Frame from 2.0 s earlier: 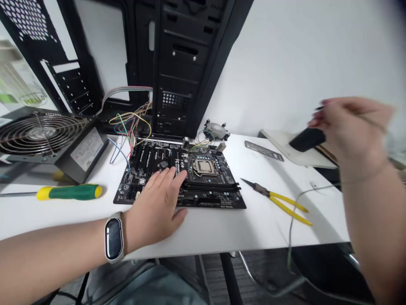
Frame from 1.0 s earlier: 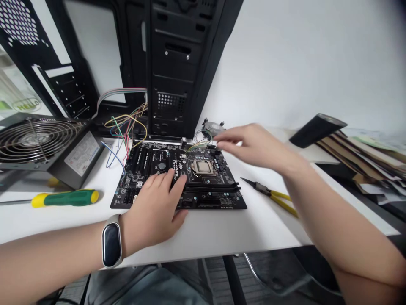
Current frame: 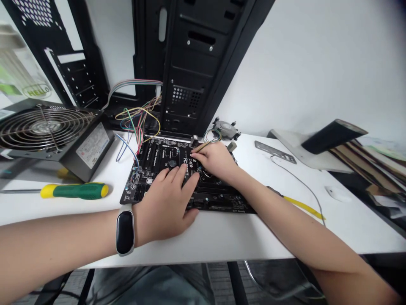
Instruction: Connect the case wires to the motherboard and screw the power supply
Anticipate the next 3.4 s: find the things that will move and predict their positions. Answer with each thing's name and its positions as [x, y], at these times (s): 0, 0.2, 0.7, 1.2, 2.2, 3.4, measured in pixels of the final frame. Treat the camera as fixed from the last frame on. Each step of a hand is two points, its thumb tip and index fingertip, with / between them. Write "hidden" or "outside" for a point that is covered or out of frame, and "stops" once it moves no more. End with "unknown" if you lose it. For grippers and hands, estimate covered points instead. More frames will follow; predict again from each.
right hand: [192, 154]/[189, 156] [193, 153]/[190, 156] [193, 151]/[191, 155] [193, 149]/[192, 153] [193, 149]/[195, 153] [195, 144]/[198, 155]

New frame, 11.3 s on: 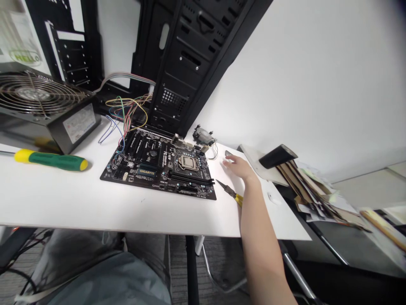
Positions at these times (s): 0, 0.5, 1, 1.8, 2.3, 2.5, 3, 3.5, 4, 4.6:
right hand: [224, 161]/[225, 159] [221, 144]/[224, 137] [131, 148]/[138, 158] [113, 161]/[114, 164] [116, 158]/[115, 165] [117, 158]/[115, 164] [118, 156]/[116, 162] [112, 150]/[111, 156] [105, 164]/[105, 155] [130, 123]/[128, 138]

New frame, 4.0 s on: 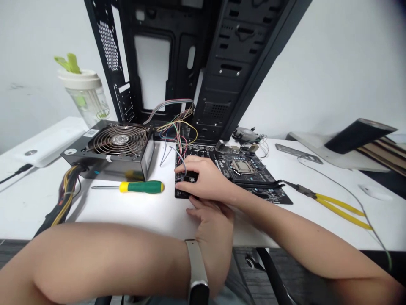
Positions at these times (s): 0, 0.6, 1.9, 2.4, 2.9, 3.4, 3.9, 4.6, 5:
right hand: [177, 183]/[175, 175] [189, 143]/[188, 156] [174, 164]/[172, 165] [182, 181]/[179, 182] [180, 185]/[171, 180] [190, 163]/[184, 164] [175, 182]/[172, 183] [183, 158]/[184, 161] [175, 155]/[181, 159]

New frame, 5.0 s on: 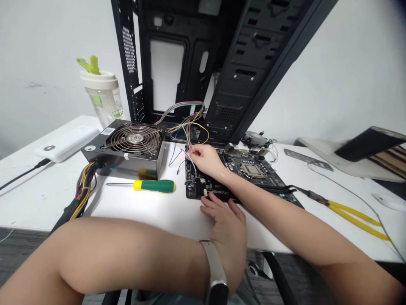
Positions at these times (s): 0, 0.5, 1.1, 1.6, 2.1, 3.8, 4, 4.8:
bunch of multicoloured case wires: [188, 134] [191, 134] [190, 133] [190, 133] [190, 133] [198, 130] [198, 128] [202, 126]
left hand: [226, 216]/[229, 202] [225, 218]/[229, 203] [226, 217]/[229, 202] [227, 218]/[229, 202] [228, 217]/[230, 203] [196, 160]/[194, 168] unknown
right hand: [187, 156]/[193, 160] [186, 155]/[192, 160] [186, 156]/[185, 152] [192, 155]/[188, 151] [194, 153]/[193, 146] [198, 150]/[189, 144] stops

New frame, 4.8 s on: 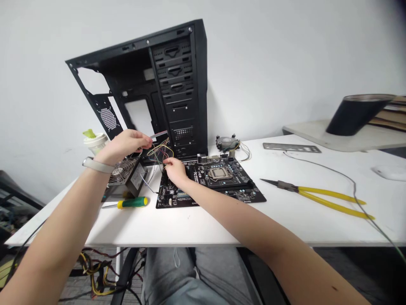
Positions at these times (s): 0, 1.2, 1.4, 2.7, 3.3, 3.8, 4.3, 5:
left hand: [152, 142]/[152, 144] [149, 164]/[146, 168] [143, 156]/[141, 162] [138, 157]/[147, 158] [135, 171]/[136, 175] [140, 174]/[141, 177] unknown

